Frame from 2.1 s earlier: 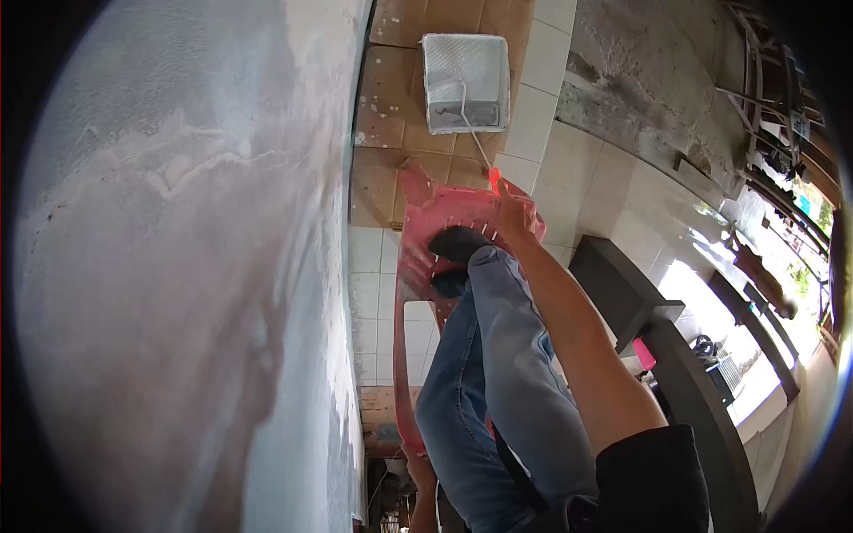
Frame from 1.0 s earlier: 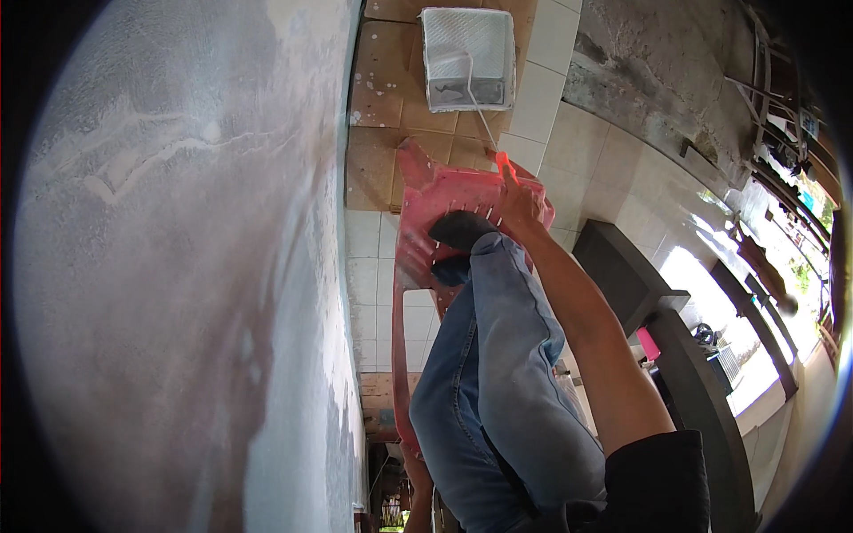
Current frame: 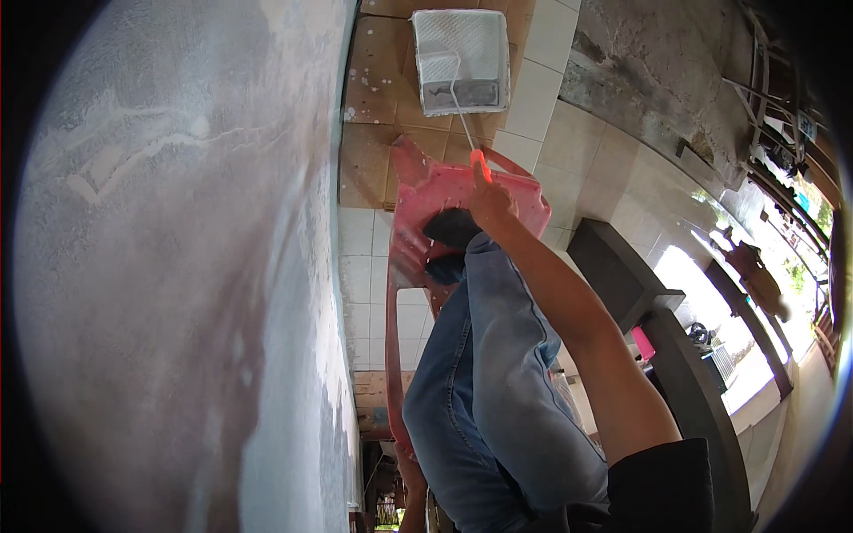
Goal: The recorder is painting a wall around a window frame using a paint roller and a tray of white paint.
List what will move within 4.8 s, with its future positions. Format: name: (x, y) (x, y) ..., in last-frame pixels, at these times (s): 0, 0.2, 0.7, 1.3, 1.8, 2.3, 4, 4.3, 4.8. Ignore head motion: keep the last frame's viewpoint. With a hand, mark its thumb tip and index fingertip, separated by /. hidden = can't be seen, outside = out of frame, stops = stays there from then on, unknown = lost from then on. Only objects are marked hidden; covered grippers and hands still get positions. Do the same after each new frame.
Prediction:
paint roller with orange handle: (473, 147) (478, 159) (480, 99) (489, 151) (475, 115) (500, 153) (510, 120) (510, 105) (498, 108)
right hand: (477, 192)/(480, 156) (484, 203)/(488, 165) (481, 137)/(486, 113) (496, 195)/(499, 167) (478, 159)/(481, 130) (507, 196)/(506, 169) (491, 158)/(500, 133) (500, 141)/(510, 117) (496, 134)/(502, 117)

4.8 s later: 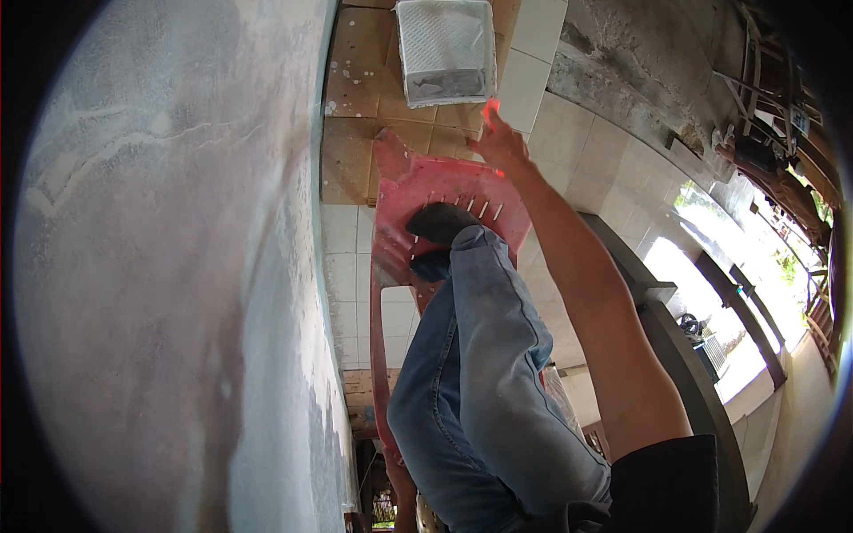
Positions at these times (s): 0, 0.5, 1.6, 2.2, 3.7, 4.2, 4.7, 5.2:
paint roller with orange handle: (490, 97) (505, 149) (476, 132) (472, 144) (646, 294) hidden hidden hidden
left hand: (395, 449)/(399, 440) (398, 445)/(403, 438) (417, 449)/(400, 441) (419, 445)/(399, 436) (369, 479)/(352, 459) unknown
right hand: (488, 124)/(495, 108) (502, 187)/(506, 161) (484, 163)/(485, 149) (483, 174)/(484, 170) (619, 365)/(622, 346) unknown

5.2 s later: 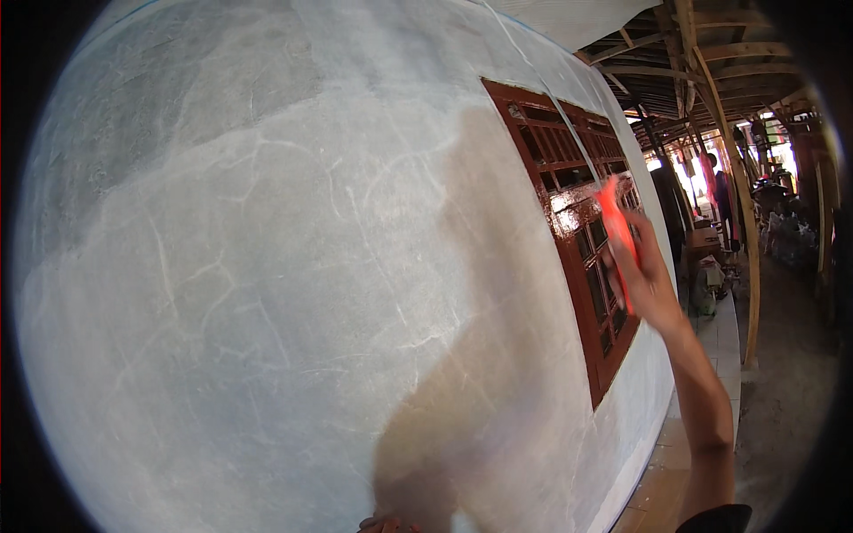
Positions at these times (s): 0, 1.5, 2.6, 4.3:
paint roller with orange handle: (598, 179) (533, 51) (547, 78) (563, 88)
right hand: (618, 241)/(615, 218) (552, 61)/(551, 61) (571, 124)/(563, 117) (598, 136)/(577, 108)

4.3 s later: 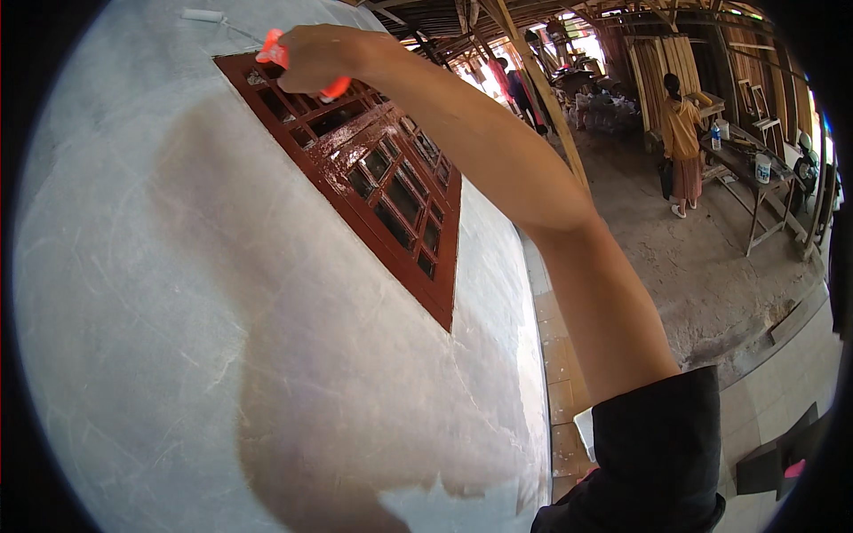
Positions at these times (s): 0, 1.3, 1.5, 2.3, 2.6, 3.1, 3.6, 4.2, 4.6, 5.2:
paint roller with orange handle: (261, 43) (277, 64) (271, 45) (253, 39) (287, 81) (264, 34) (288, 44) (354, 61) (247, 5) (296, 5)
left hand: outside outside outside outside outside outside outside (356, 532)/outside (354, 532)/outside (363, 521)/(361, 527)
right hand: (309, 78)/(287, 56) (295, 98)/(293, 76) (285, 74)/(287, 61) (261, 66)/(277, 54) (306, 114)/(305, 86) (273, 63)/(283, 47) (304, 71)/(308, 51) (392, 90)/(367, 54) (281, 30)/(272, 10) (333, 29)/(311, 3)

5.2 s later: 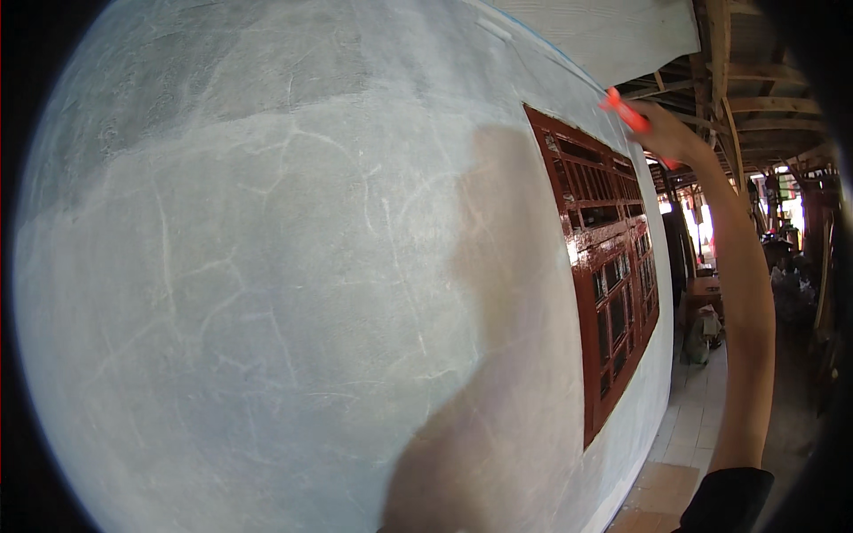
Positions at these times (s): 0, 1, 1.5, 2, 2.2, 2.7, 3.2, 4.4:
paint roller with orange handle: (601, 93) (547, 70) (579, 102) (645, 173) (583, 81) (649, 176) (584, 130) (622, 134)
right hand: (628, 133)/(613, 98) (584, 113)/(568, 82) (607, 136)/(597, 124) (673, 198)/(661, 179) (594, 99)/(609, 109) (692, 231)/(672, 180) (612, 175)/(607, 146) (663, 176)/(642, 146)

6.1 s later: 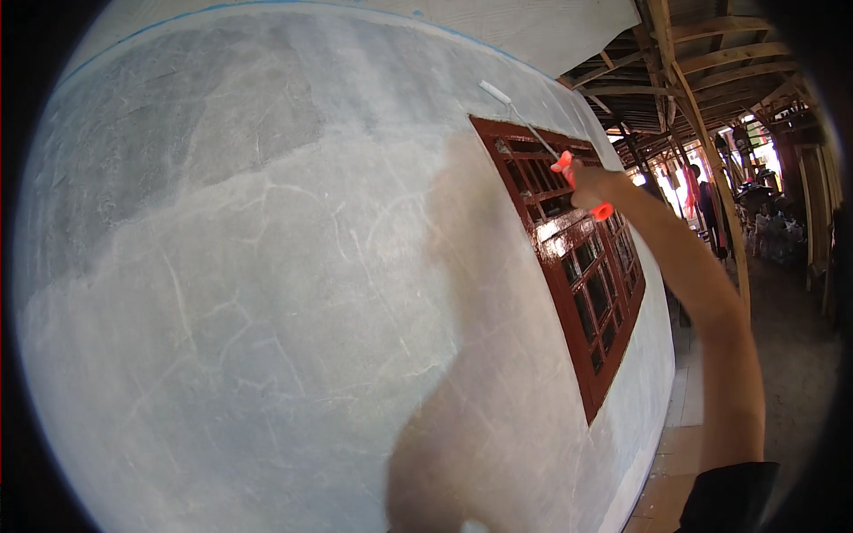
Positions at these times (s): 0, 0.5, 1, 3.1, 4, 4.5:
paint roller with orange handle: (556, 156) (565, 151) (570, 161) (561, 71) (524, 81) (527, 71)
right hand: (583, 197)/(580, 171) (591, 191)/(591, 163) (589, 203)/(593, 172) (579, 76)/(590, 73) (536, 93)/(541, 81) (545, 81)/(549, 69)

